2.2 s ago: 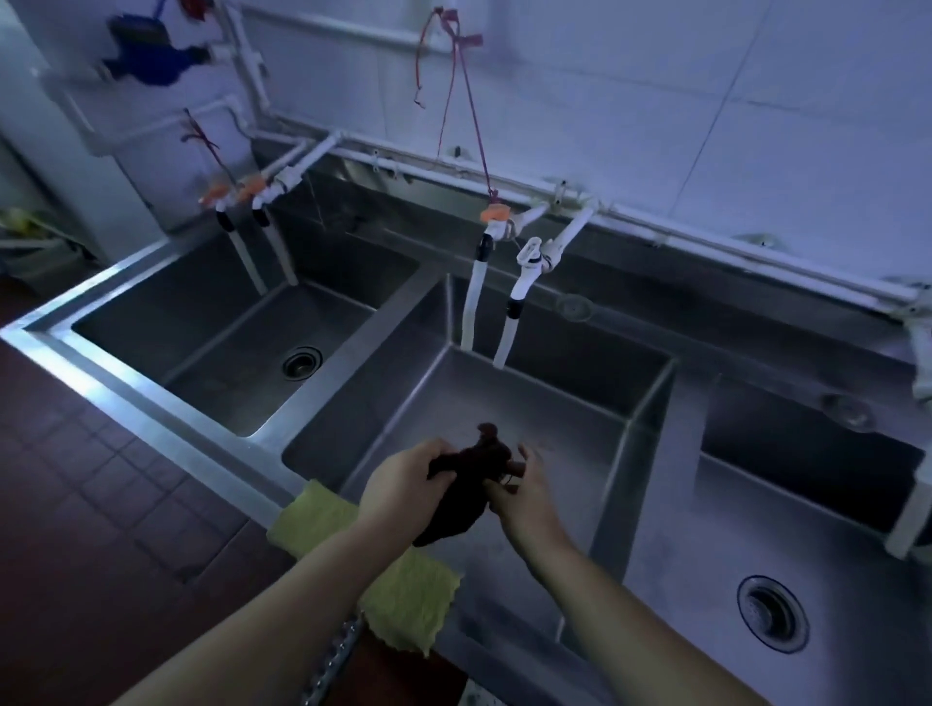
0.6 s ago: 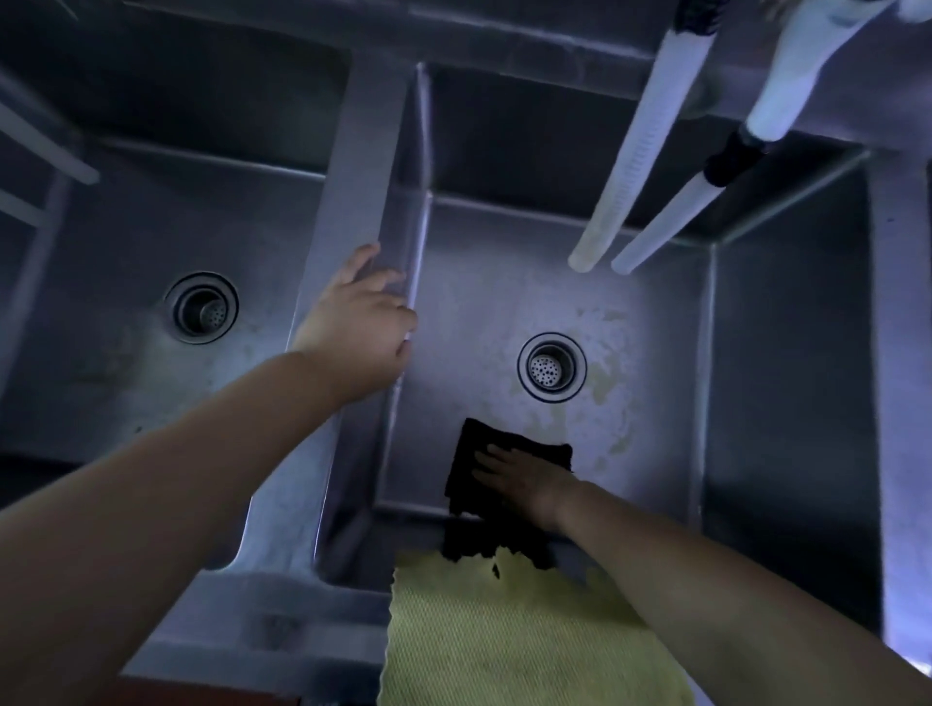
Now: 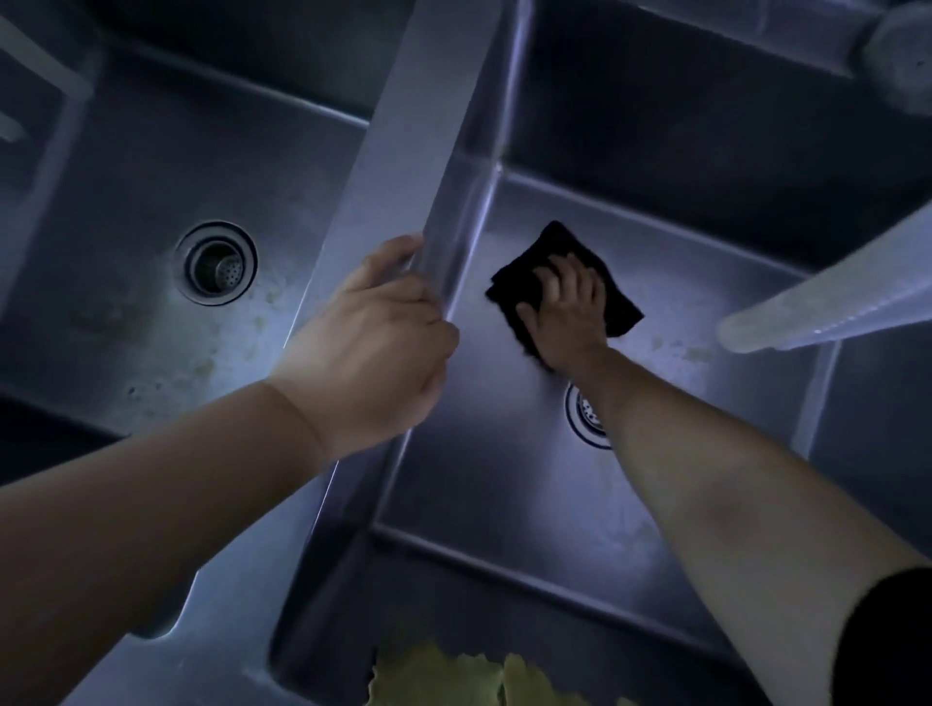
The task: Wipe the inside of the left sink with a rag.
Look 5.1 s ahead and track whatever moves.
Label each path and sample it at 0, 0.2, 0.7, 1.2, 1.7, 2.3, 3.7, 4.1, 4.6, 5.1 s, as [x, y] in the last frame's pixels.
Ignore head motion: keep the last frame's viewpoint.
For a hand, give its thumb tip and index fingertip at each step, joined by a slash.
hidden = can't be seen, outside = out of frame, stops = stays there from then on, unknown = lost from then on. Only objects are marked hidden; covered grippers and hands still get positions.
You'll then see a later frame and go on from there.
dark brown rag: [561, 288] [570, 273] [455, 456] [459, 447] [529, 237] [671, 300] [438, 491] [484, 472] [544, 363] [647, 491]
left hand: [430, 344]/[424, 359] [429, 338]/[425, 356] [432, 342]/[423, 352] [434, 337]/[424, 352] [431, 326]/[422, 347] [430, 336]/[422, 348] [431, 339]/[420, 351] [432, 337]/[422, 346] [433, 339]/[415, 349] [440, 372]/[413, 357]
right hand: [523, 304]/[543, 269] [524, 280]/[546, 231] [426, 508]/[406, 460] [450, 480]/[422, 455] [496, 251]/[492, 201] [641, 304]/[666, 261] [436, 538]/[409, 521] [476, 503]/[447, 464] [503, 383]/[504, 332] [619, 504]/[603, 453]

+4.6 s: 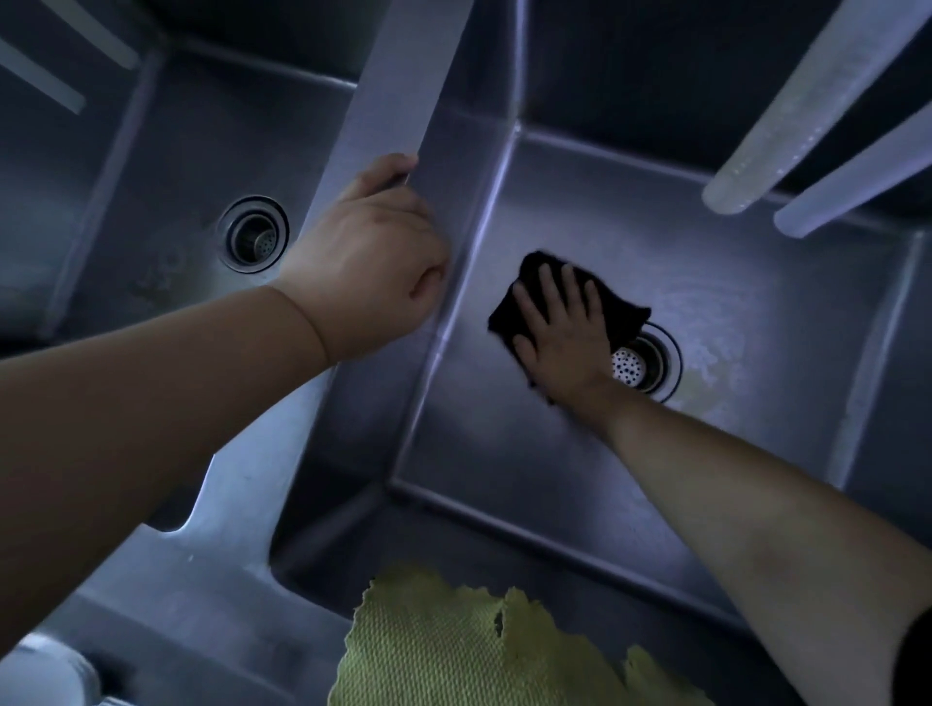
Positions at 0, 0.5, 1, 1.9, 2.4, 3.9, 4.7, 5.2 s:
dark brown rag: [562, 317] [676, 450] [637, 462] [723, 288] [672, 252] [772, 251] [813, 356] [730, 379]
left hand: [429, 255]/[414, 273] [437, 289]/[413, 281] [535, 419]/[549, 401] [550, 440]/[568, 344] [549, 440]/[567, 345] [548, 440]/[567, 343] [548, 442]/[568, 346] [555, 444]/[570, 347]
right hand: [520, 338]/[521, 288] [644, 465]/[627, 412] [599, 494]/[588, 436] [661, 287]/[687, 239] [629, 271]/[637, 223] [735, 260]/[756, 208] [760, 362]/[801, 325] [667, 406]/[678, 345]

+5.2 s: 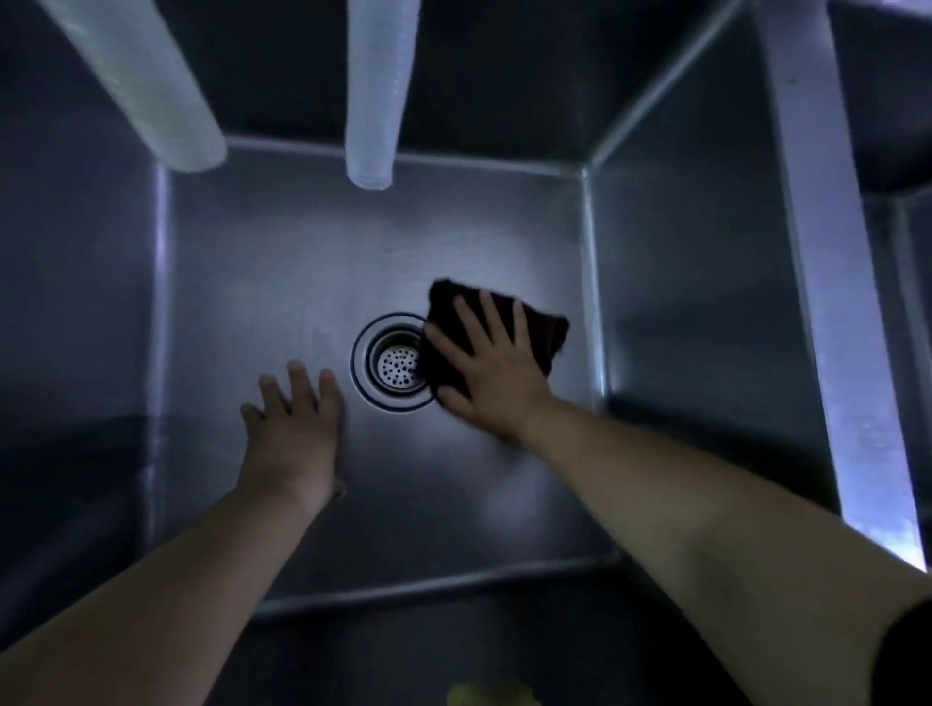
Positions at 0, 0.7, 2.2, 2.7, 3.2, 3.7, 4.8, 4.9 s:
dark brown rag: [489, 342] [532, 441] [562, 487] [494, 524] [471, 509] [505, 388] [449, 381] [436, 374]
left hand: [343, 480]/[320, 366] [354, 483]/[327, 366] [568, 528]/[577, 492] [462, 569]/[497, 548] [468, 567]/[510, 526] [521, 429]/[532, 370] [374, 447]/[377, 357] [374, 449]/[377, 359]
right hand: [445, 389]/[435, 326] [473, 462]/[509, 401] [666, 228]/[677, 228] [668, 230]/[688, 232] [660, 230]/[673, 226] [662, 228]/[683, 231] [395, 412]/[407, 350] [380, 406]/[394, 348]

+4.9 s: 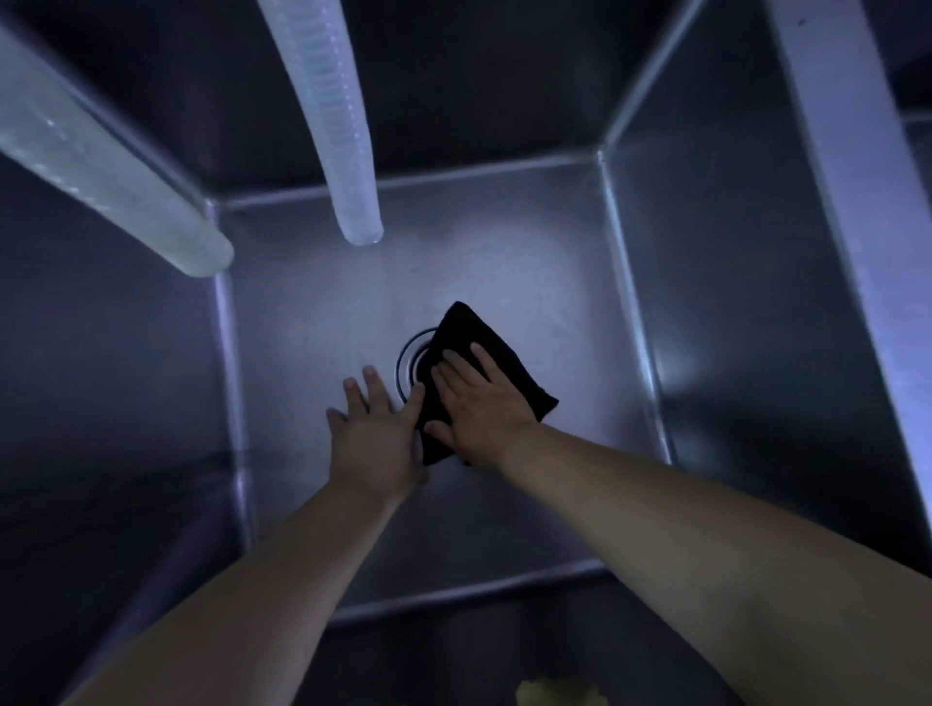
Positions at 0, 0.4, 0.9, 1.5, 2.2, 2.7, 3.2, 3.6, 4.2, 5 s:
dark brown rag: [475, 381] [473, 382] [475, 385] [480, 384] [563, 345] [411, 245] [459, 240] [542, 288] [467, 468] [291, 241]
left hand: [426, 460]/[418, 375] [421, 437]/[420, 371] [428, 457]/[421, 371] [427, 461]/[418, 370] [432, 465]/[395, 361] [432, 465]/[397, 360] [436, 463]/[396, 359] [431, 468]/[398, 362] [97, 501]/[80, 468] [64, 471]/[48, 498]
right hand: [425, 419]/[432, 362] [431, 405]/[433, 397] [446, 436]/[422, 417] [419, 420]/[420, 375] [509, 362]/[524, 303] [359, 269]/[364, 210] [433, 275]/[416, 221] [496, 326]/[497, 267] [449, 538]/[407, 468] [232, 267]/[243, 200]

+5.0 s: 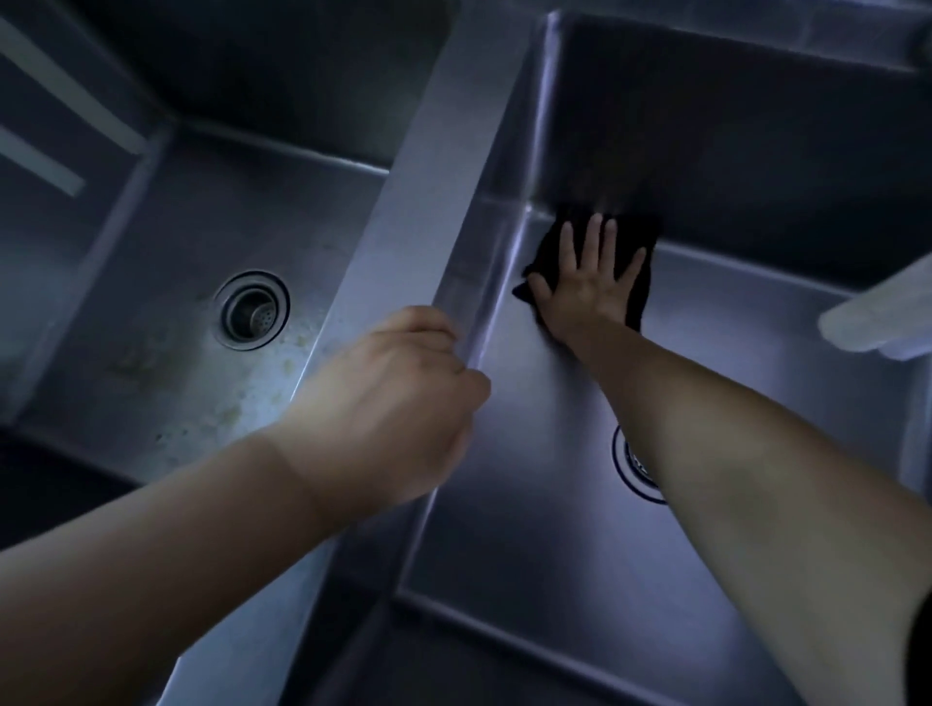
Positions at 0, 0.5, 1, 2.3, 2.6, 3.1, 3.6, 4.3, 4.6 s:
dark brown rag: [588, 274] [526, 356] [510, 570] [727, 541] [737, 429] [604, 324] [777, 461] [756, 606] outside
left hand: [446, 405]/[436, 423] [456, 394]/[450, 411] [459, 396]/[449, 411] [466, 396]/[452, 414] [461, 396]/[449, 412] [457, 392]/[441, 413] [459, 391]/[444, 406] [470, 424]/[428, 447] [433, 482]/[443, 473]
right hand: [529, 274]/[566, 224] [465, 378]/[494, 319] [505, 631]/[469, 578] [684, 582]/[658, 509] [695, 404]/[729, 365] [559, 340]/[569, 287] [715, 469]/[746, 421] [790, 615]/[758, 549] outside/[866, 627]

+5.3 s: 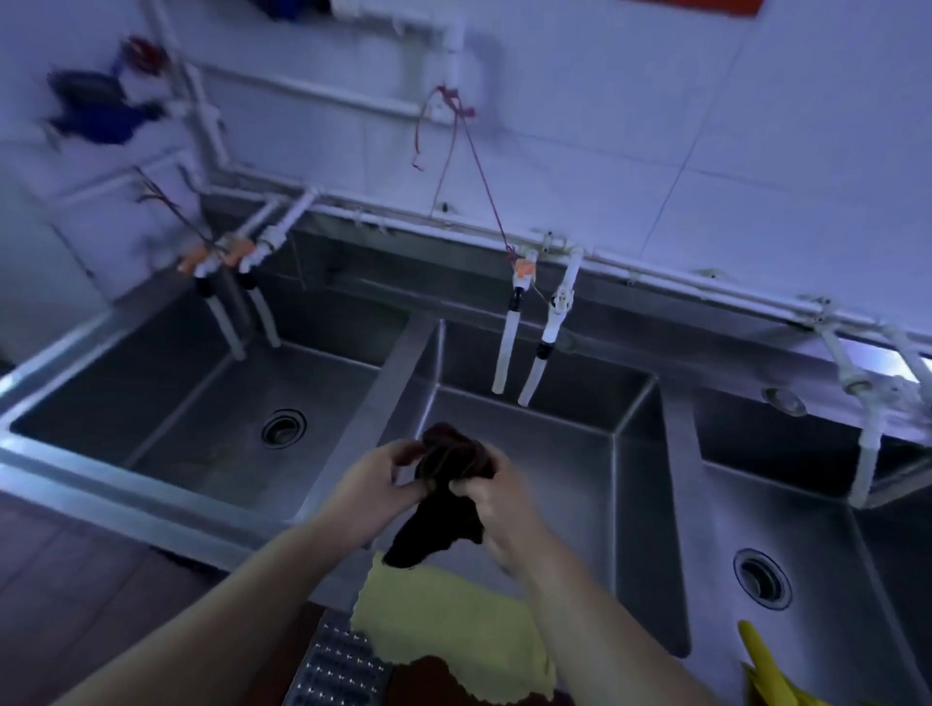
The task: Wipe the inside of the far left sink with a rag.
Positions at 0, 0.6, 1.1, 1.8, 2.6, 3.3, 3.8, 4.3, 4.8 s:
dark brown rag: [441, 492] [176, 483] [9, 441] [157, 382] [182, 449] [199, 476] [202, 434] [258, 364] [146, 468]
left hand: [435, 482]/[436, 450] [145, 474]/[122, 480] outside [125, 390]/[135, 387] [91, 354]/[93, 361] [111, 353]/[108, 360] stops
right hand: [449, 486]/[446, 453] [181, 455]/[179, 447] [19, 421]/[33, 402] [174, 389]/[173, 378] [207, 452]/[207, 447] [185, 498]/[187, 470] [179, 454]/[191, 435] [232, 380]/[247, 355] [115, 487]/[113, 480]

